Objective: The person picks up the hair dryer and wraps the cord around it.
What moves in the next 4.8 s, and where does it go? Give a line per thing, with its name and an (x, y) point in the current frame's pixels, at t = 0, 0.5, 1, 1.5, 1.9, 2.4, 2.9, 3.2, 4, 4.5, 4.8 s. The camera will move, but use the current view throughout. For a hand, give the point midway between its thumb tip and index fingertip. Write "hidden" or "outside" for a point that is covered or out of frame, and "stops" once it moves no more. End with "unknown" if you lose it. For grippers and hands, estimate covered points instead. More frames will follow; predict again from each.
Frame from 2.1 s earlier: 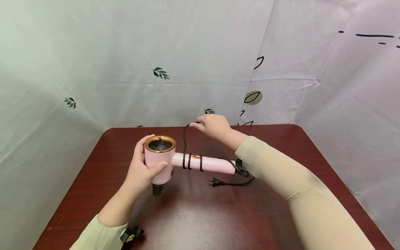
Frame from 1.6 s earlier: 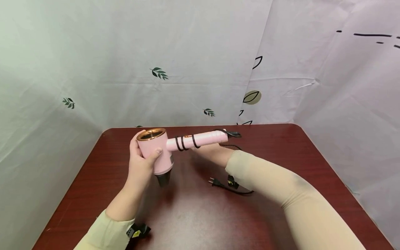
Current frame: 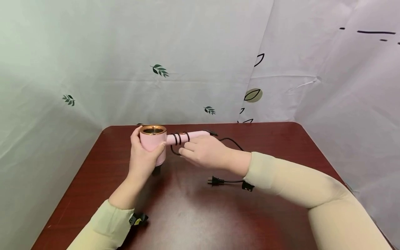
pink hair dryer with black cord: (169, 140) (174, 149) (177, 159) (176, 158) (175, 160) (171, 151) (168, 140) (164, 134) (158, 134) (163, 139) (167, 141)
left hand: (148, 135) (154, 142) (159, 149) (158, 148) (157, 149) (149, 140) (146, 133) (141, 130) (133, 130) (142, 132) (145, 134)
right hand: (179, 154) (184, 137) (194, 131) (191, 122) (196, 117) (192, 123) (190, 147) (187, 154) (183, 158) (184, 150) (183, 143)

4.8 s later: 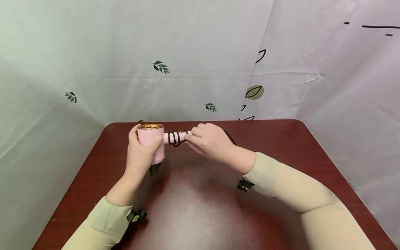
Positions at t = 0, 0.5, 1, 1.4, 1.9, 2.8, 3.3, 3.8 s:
pink hair dryer with black cord: (167, 138) (172, 146) (175, 153) (172, 158) (170, 149) (166, 127) (162, 127) (161, 126)
left hand: (146, 131) (153, 136) (157, 143) (154, 145) (150, 138) (144, 120) (139, 120) (138, 120)
right hand: (183, 140) (188, 133) (191, 135) (198, 127) (198, 128) (188, 148) (195, 149) (203, 145)

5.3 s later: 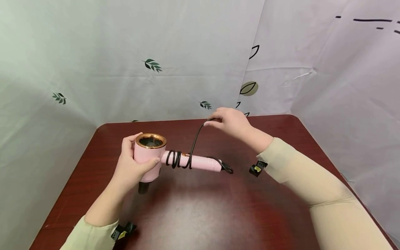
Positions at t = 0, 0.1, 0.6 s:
right hand: (204, 125) (205, 124) (199, 135)

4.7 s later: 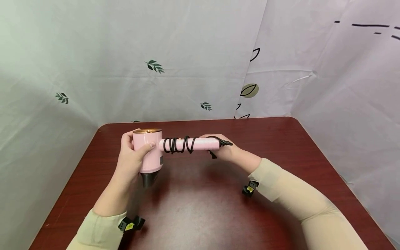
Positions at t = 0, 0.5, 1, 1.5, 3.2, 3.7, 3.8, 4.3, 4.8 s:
pink hair dryer with black cord: (164, 145) (160, 142) (159, 142) (168, 155) (169, 150) (165, 146) (165, 146) (164, 148) (168, 152)
left hand: (142, 138) (138, 137) (136, 137) (148, 145) (148, 141) (143, 140) (142, 140) (141, 141) (146, 145)

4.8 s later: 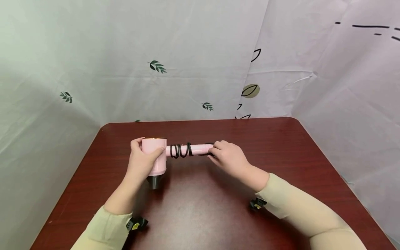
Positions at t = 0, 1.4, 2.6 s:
pink hair dryer with black cord: (169, 151) (179, 143) (186, 150)
left hand: (148, 144) (158, 139) (167, 143)
right hand: (207, 156) (181, 158) (184, 165)

